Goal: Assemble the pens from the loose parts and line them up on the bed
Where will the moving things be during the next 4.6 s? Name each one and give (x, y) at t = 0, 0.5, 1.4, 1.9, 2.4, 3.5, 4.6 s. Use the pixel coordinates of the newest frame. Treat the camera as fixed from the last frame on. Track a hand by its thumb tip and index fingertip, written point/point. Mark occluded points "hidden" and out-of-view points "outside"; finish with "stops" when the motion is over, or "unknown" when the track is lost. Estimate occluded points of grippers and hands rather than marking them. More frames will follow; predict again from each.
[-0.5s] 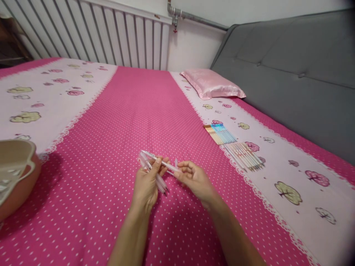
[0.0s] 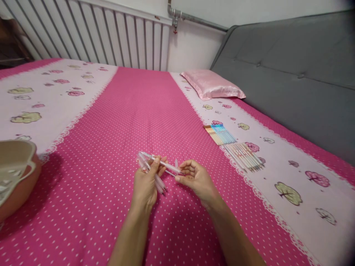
bunch of pink pens: (153, 174) (152, 175) (147, 174) (140, 174) hidden (158, 181) (154, 177)
translucent pink pen barrel: (154, 158) (155, 159) (147, 158) (137, 157) hidden hidden hidden
translucent pink pen grip: (175, 169) (176, 169) (176, 166) (187, 166) (196, 157) (182, 162) (182, 162)
white pen refill: hidden hidden (162, 163) (172, 172) (176, 194) stops
left hand: (159, 159)/(160, 158) (159, 159)/(160, 159) (153, 158)/(155, 158) (146, 157)/(147, 158) unknown
right hand: (175, 176)/(180, 168) (176, 174)/(179, 171) (178, 171)/(182, 171) (192, 164)/(194, 162) (202, 157)/(205, 156) (175, 175)/(169, 184) (180, 164)/(174, 179)

